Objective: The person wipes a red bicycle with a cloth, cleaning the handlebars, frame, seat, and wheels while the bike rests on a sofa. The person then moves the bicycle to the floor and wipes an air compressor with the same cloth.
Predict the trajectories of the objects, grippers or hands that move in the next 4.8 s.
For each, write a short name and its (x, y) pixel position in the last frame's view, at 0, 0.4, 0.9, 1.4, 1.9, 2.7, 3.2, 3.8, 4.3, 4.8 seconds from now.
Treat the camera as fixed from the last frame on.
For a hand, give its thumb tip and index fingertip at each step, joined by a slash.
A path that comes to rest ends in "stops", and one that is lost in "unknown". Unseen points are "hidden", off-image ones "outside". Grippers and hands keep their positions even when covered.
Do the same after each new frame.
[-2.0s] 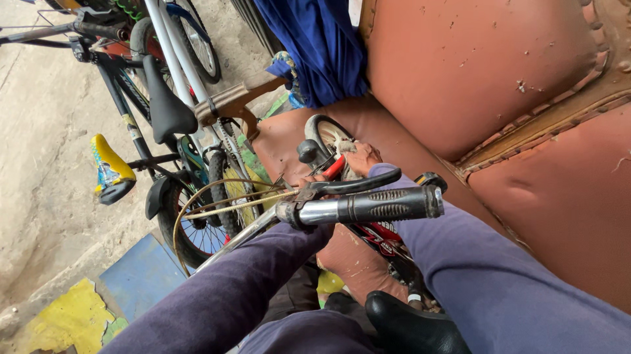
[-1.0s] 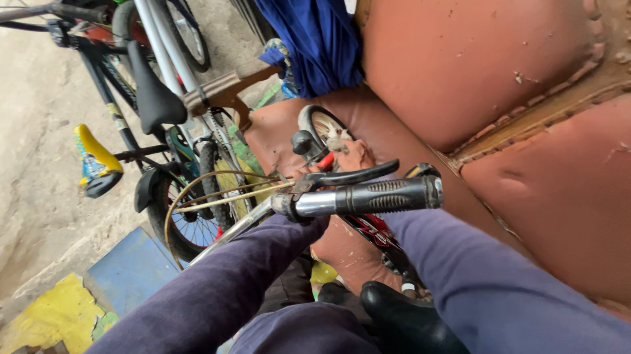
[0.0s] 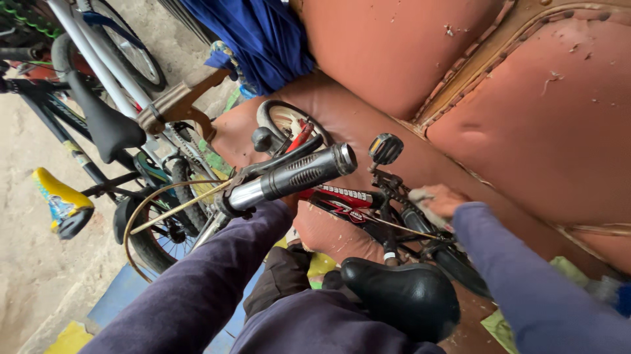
small red bicycle: (345, 202) (351, 199) (357, 197) (358, 212) (358, 212) (320, 183) (338, 184) (333, 181) (327, 184) (308, 193)
grey-beige cleaning cloth: (430, 206) (443, 216) (408, 195) (380, 149) (353, 118) (335, 144) (358, 147) (355, 145) (350, 146) (366, 193)
left hand: (301, 182)/(293, 172) (301, 183)/(292, 173) (304, 181)/(294, 172) (362, 155)/(348, 147) (325, 106)/(311, 111) (361, 191)/(357, 167) (386, 211)/(394, 194) (380, 205)/(378, 200) (370, 199)/(368, 196) (361, 183)/(365, 184)
right hand: (422, 202)/(420, 193) (440, 215)/(444, 211) (403, 188)/(406, 178) (388, 154)/(392, 121) (363, 118)/(373, 111) (417, 245)/(419, 253) (432, 243)/(438, 268) (429, 240)/(440, 268) (394, 234)/(408, 248) (369, 162)/(350, 172)

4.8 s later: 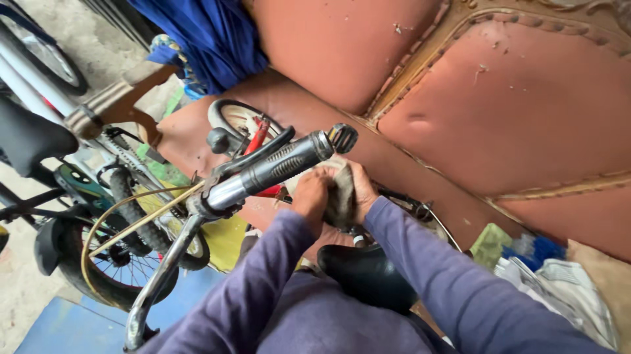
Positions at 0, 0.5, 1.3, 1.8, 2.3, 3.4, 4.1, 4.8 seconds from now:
small red bicycle: (281, 194) (281, 194) (279, 199) (288, 198) (287, 191) (290, 188) stops
grey-beige cleaning cloth: (337, 189) (355, 108) (391, 184) (389, 184) (401, 192) (396, 188) (393, 190) (412, 203)
left hand: (330, 180)/(334, 180) (342, 193)/(352, 174) (354, 216)/(354, 192) (346, 233)/(337, 215) (345, 237)/(337, 224) (348, 236)/(340, 224) (351, 238)/(342, 225) (354, 238)/(345, 224)
right hand: (338, 158)/(320, 169) (398, 71)/(377, 70) (392, 184)/(395, 169) (394, 187)/(398, 175) (413, 222)/(417, 211) (393, 213)/(394, 213) (394, 207)/(389, 208) (423, 205)/(422, 199)

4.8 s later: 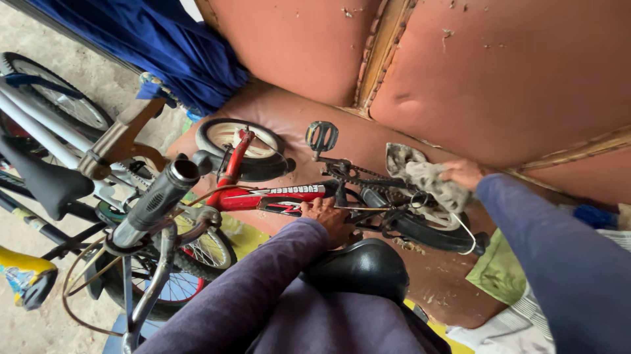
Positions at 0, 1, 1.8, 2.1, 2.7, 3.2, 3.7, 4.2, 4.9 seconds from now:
small red bicycle: (294, 195) (297, 197) (306, 196) stops
grey-beige cleaning cloth: (426, 177) (489, 179) (467, 184) (470, 187) (470, 186) (470, 184) (470, 190) (467, 191) (464, 190)
left hand: (354, 230)/(345, 217) (355, 231)/(355, 205) (351, 243)/(352, 212) (349, 237)/(351, 210) (350, 238)/(353, 210) (351, 239)/(353, 209) (350, 237)/(352, 207) (350, 238)/(349, 213) (350, 238)/(347, 214)
right hand: (437, 177)/(436, 171) (541, 155)/(540, 152) (451, 217)/(454, 210) (447, 216)/(450, 209) (443, 225)/(446, 220) (449, 212)/(451, 205) (447, 223)/(446, 216) (448, 231)/(446, 224) (452, 231)/(447, 222)

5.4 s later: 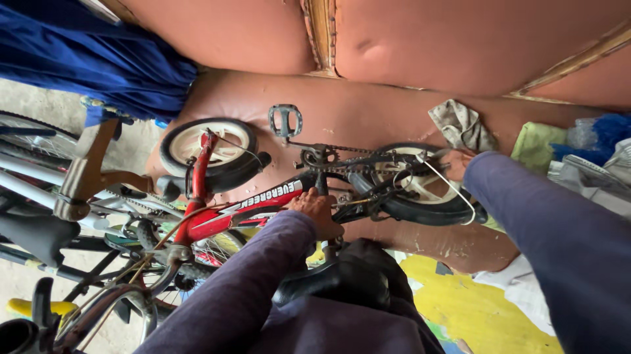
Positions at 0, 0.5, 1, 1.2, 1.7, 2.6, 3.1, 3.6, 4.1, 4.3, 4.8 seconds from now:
grey-beige cleaning cloth: (460, 130) (463, 138) (462, 128) (458, 131) (457, 127) (464, 132) (463, 134) (467, 140) (467, 137) (478, 146) (441, 162)
left hand: (338, 230)/(332, 202) (337, 230)/(331, 205) (338, 232)/(332, 205) (336, 232)/(331, 206) (337, 231)/(332, 204) (339, 229)/(333, 203) (340, 228)/(334, 200) (341, 227)/(336, 200) (341, 226)/(337, 200) (343, 223)/(337, 197) (343, 207)/(335, 184)
right hand: (446, 174)/(440, 164) (460, 183)/(451, 173) (452, 163)/(440, 153) (450, 173)/(440, 164) (449, 157)/(443, 151) (451, 176)/(445, 166) (452, 174)/(446, 170) (456, 168)/(450, 171) (465, 160)/(464, 159) (499, 147)/(498, 144) (439, 185)/(443, 171)

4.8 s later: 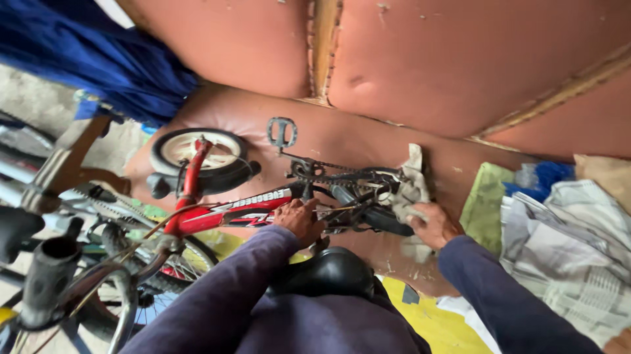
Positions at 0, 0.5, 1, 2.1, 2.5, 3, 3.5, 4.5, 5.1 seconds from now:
small red bicycle: (274, 201) (235, 233) (235, 233) (228, 258) (222, 268) (220, 272) (192, 313) outside outside
grey-beige cleaning cloth: (411, 195) (413, 148) (319, 179) outside outside outside outside outside outside
left hand: (322, 225)/(317, 203) (320, 191)/(305, 175) (295, 125)/(300, 129) outside outside outside outside outside outside
right hand: (408, 215)/(412, 204) (450, 113)/(429, 109) (349, 153)/(333, 143) (266, 332)/(264, 302) outside/(278, 311) outside/(284, 313) outside/(265, 309) outside outside

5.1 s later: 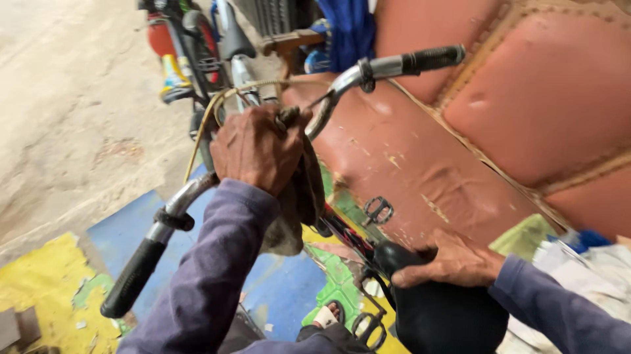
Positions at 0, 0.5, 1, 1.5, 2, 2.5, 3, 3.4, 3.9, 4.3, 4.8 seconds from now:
small red bicycle: (345, 231) (244, 228) (142, 165) (65, 121) outside outside (2, 21) (42, 5) (101, 10) (142, 29) (160, 45)
grey-beige cleaning cloth: (296, 192) (174, 202) (69, 133) outside outside outside outside outside outside (130, 3) (151, 19)
left hand: (310, 112)/(284, 125) (161, 116)/(147, 137) (45, 47)/(33, 74) outside outside outside outside outside outside outside (162, 5)/(156, 9)
right hand: (398, 281)/(405, 263) (309, 250)/(336, 233) (204, 183)/(234, 181) (125, 148)/(164, 141) (36, 129)/(80, 134) outside/(32, 93) (28, 60)/(73, 72) (54, 38)/(90, 55) (105, 39)/(134, 55) (142, 52)/(164, 67) (160, 66)/(181, 78)

